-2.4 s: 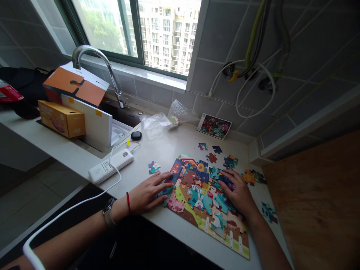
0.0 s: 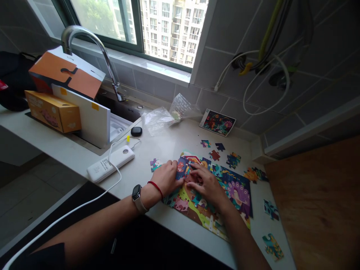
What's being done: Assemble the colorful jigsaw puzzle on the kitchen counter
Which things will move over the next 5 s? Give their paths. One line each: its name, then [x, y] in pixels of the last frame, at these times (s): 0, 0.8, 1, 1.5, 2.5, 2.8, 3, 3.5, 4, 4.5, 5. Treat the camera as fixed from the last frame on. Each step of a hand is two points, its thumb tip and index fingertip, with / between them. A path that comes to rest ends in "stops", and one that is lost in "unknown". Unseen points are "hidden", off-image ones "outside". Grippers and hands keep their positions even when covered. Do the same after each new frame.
left hand: [182, 178]/[176, 170] [181, 176]/[176, 171] [182, 170]/[177, 165] [184, 171]/[186, 160] [185, 172]/[187, 161] [187, 172]/[191, 161] [187, 172]/[191, 162] [186, 163]/[193, 162] [183, 176]/[190, 171] [181, 185]/[189, 174] [182, 178]/[186, 176]

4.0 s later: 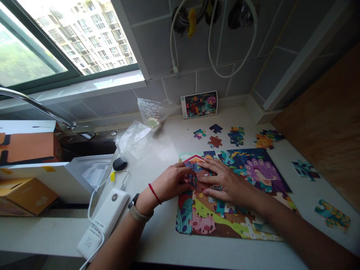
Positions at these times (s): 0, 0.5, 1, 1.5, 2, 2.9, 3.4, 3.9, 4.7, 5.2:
left hand: [192, 187]/[196, 176] [194, 202]/[197, 182] [192, 191]/[195, 185] [191, 185]/[192, 186] [192, 185]/[193, 186] [192, 184]/[194, 185] [190, 184]/[190, 175] [192, 182]/[193, 182] [192, 177]/[196, 175] [191, 179]/[194, 170]

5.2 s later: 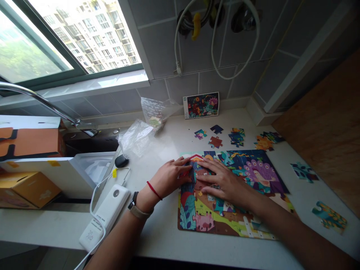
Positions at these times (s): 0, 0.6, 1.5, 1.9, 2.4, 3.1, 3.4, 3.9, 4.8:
navy and teal strip of joined puzzle pieces: [187, 196] [187, 196] [183, 195] [182, 197] [182, 198] [181, 199] [182, 208] stops
left hand: [191, 178]/[194, 169] [190, 184]/[193, 169] [180, 201]/[186, 158] [179, 199]/[185, 161] [179, 196]/[184, 163] [180, 197]/[184, 161] [191, 175]/[188, 157] [202, 186]/[201, 181] [200, 190]/[202, 187]
right hand: [203, 189]/[196, 179] [203, 190]/[195, 179] [203, 189]/[196, 173] [203, 189]/[196, 174] [202, 189]/[194, 174] [211, 166]/[207, 164] [212, 186]/[213, 182] [222, 206]/[219, 191] [222, 202]/[220, 189]

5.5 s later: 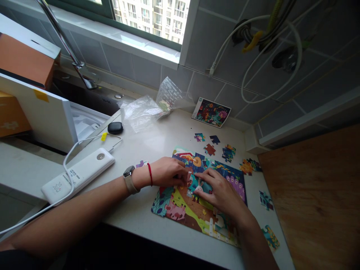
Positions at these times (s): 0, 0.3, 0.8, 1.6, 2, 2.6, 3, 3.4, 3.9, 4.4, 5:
left hand: [181, 184]/[184, 184] [182, 183]/[186, 183] [187, 191]/[187, 179] [191, 194]/[192, 176] [192, 194]/[193, 176] [193, 187]/[198, 177] [192, 186]/[198, 177] [191, 186]/[197, 177] [191, 192]/[198, 175] [192, 190]/[197, 176] [192, 188]/[197, 177]
right hand: [196, 190]/[194, 178] [195, 190]/[193, 177] [206, 195]/[208, 182] [208, 196]/[213, 188] [209, 194]/[211, 187] [209, 193]/[212, 186] [209, 190]/[209, 185] [208, 186]/[205, 182] [208, 185]/[205, 184] [208, 186]/[206, 185] [199, 187]/[197, 183]

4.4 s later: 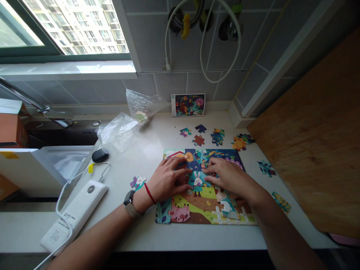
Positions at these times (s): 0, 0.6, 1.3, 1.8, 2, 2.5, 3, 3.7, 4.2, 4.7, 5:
left hand: [190, 186]/[191, 172] [190, 185]/[192, 172] [183, 187]/[188, 164] [183, 186]/[187, 163] [184, 186]/[187, 163] [184, 187]/[188, 163] [184, 188]/[187, 164] [188, 188]/[187, 173] stops
right hand: [205, 177]/[203, 176] [196, 181]/[194, 177] [196, 183]/[194, 177] [195, 185]/[191, 175] [195, 184]/[191, 176] [196, 185]/[189, 173] [200, 179]/[195, 169] [209, 184]/[208, 175] stops

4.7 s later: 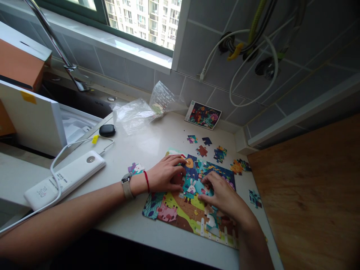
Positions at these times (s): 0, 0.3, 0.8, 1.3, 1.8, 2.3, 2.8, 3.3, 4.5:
teal rabbit puzzle section: [192, 187] [192, 188] [192, 187] [192, 188] [192, 189] [193, 203] [192, 207] [192, 207] hidden
reddish-brown puzzle piece: [202, 151] [202, 151] [202, 151] [202, 151] [202, 151] [202, 151] [203, 149] [202, 161] [175, 189]
left hand: [182, 190]/[184, 176] [182, 191]/[184, 176] [182, 192]/[183, 176] [181, 191]/[184, 177] [180, 193]/[183, 179] [182, 209]/[189, 189] [179, 162]/[183, 161] [176, 157]/[181, 157] [173, 188]/[185, 164]
right hand: [201, 194]/[202, 186] [202, 194]/[202, 187] [200, 195]/[203, 188] [202, 195]/[203, 186] [200, 196]/[196, 181] [200, 210]/[196, 195] [197, 155]/[202, 145] [192, 162]/[194, 157] [173, 201]/[171, 191]

